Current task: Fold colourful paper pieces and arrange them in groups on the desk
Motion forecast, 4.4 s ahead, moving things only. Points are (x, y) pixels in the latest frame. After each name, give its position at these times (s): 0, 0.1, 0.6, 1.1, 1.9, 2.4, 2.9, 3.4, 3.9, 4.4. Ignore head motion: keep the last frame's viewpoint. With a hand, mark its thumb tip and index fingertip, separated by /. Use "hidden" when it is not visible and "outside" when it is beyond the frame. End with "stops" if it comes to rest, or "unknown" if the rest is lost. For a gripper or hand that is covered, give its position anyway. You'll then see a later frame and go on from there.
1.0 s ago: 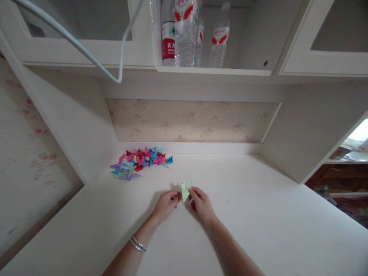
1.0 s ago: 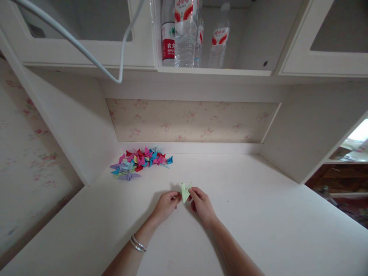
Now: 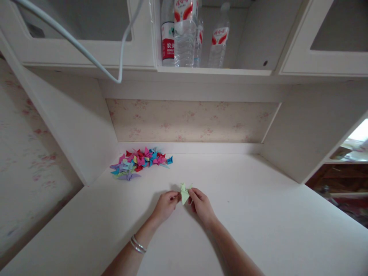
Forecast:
light green paper crane: (185, 194) (184, 194) (183, 191) (184, 191) (187, 194) (184, 204) (180, 195) (180, 199) (191, 182) (195, 161)
left hand: (182, 195)/(182, 204) (182, 195)/(182, 203) (181, 196)/(182, 197) (180, 194)/(182, 198) (181, 191)/(182, 198) (177, 188)/(177, 197) (171, 185)/(171, 190) (175, 187)/(174, 193) (175, 189)/(175, 186) (178, 191)/(179, 192)
right hand: (190, 190)/(186, 196) (189, 190)/(186, 196) (188, 191)/(188, 201) (189, 191)/(188, 200) (192, 190)/(191, 195) (187, 197)/(189, 203) (188, 193)/(188, 193) (184, 196)/(181, 193) (197, 182)/(196, 184) (199, 160)/(199, 161)

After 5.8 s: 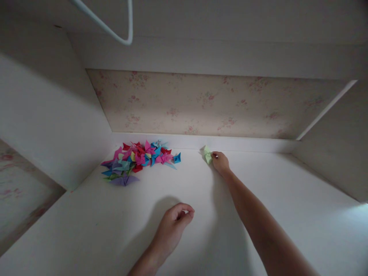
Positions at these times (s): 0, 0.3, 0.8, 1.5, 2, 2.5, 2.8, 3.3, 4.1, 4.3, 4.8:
pink paper crane: (165, 156) (165, 156) (165, 156) (165, 156) (165, 156) (165, 156) (168, 158) (167, 167) (206, 219) (208, 219) (212, 225)
left hand: (194, 212)/(195, 215) (193, 213)/(195, 214) (193, 214)/(195, 215) (192, 216)/(194, 215) (189, 205)/(192, 204) (168, 161)/(164, 158) (164, 160)/(164, 161) (164, 173)/(164, 172) (214, 237)/(210, 224) (211, 234)/(205, 222) (216, 236)/(208, 227)
right hand: (213, 155)/(211, 154) (214, 155)/(212, 154) (214, 155)/(212, 154) (218, 183)/(217, 181) (211, 219)/(208, 220) (212, 217)/(208, 220) (211, 217)/(208, 219) (211, 216)/(209, 219) (217, 216)/(203, 210) (220, 227)/(217, 226) (220, 228)/(217, 234)

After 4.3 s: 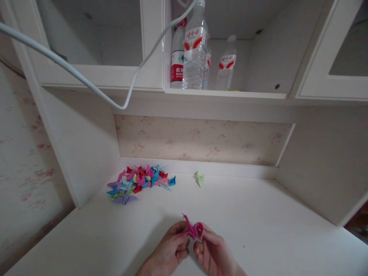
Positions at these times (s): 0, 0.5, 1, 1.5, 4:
pink paper crane: (193, 229) (195, 234) (197, 217) (191, 220) (203, 188)
left hand: (192, 236)/(189, 229) (195, 236)/(191, 233) (181, 215)/(180, 215) (191, 221)/(192, 222) (201, 187)/(201, 187)
right hand: (198, 229)/(196, 229) (197, 229)/(195, 234) (203, 221)/(200, 217) (197, 227)/(194, 221) (193, 233)/(187, 233)

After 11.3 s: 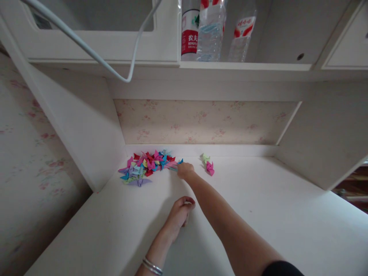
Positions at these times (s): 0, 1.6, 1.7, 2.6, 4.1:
deep blue paper crane: (181, 163) (182, 163) (182, 162) (196, 203) (212, 181)
left hand: (194, 205)/(193, 204) (194, 206)/(194, 203) (194, 206)/(194, 204) (191, 198)/(188, 193) (193, 201)/(192, 201)
right hand: (178, 172)/(179, 170) (178, 170)/(178, 167) (179, 169)/(179, 167) (203, 201)/(200, 194) (220, 180)/(216, 181)

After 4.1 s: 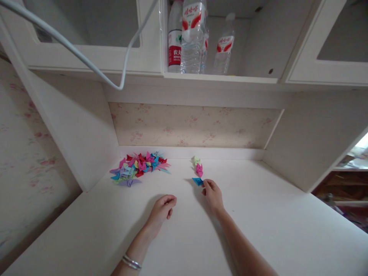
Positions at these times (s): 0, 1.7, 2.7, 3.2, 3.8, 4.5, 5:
pale blue paper crane: (128, 172) (128, 172) (128, 172) (144, 167) (188, 199) stops
left hand: (177, 200)/(177, 201) (169, 196)/(171, 197) (124, 179)/(124, 182) (141, 173)/(143, 176) (186, 196)/(188, 196) (186, 201)/(186, 203) (185, 199)/(185, 201)
right hand: (205, 181)/(202, 182) (205, 260)/(201, 261) (185, 217)/(184, 227) (188, 205)/(187, 201) (192, 198)/(186, 201) stops

